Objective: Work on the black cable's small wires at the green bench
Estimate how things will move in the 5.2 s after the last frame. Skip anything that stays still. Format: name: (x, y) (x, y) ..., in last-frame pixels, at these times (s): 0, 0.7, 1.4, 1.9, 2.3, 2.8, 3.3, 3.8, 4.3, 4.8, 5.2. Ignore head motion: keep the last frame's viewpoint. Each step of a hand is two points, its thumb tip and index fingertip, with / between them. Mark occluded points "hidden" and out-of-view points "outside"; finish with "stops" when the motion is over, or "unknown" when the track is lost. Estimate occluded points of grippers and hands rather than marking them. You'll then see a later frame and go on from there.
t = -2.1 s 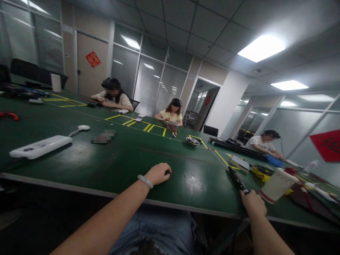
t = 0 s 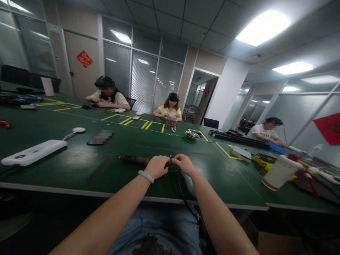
right hand: (173, 161)/(174, 162) (174, 170)/(173, 169) (176, 170)/(175, 169) (173, 170)/(173, 169) stops

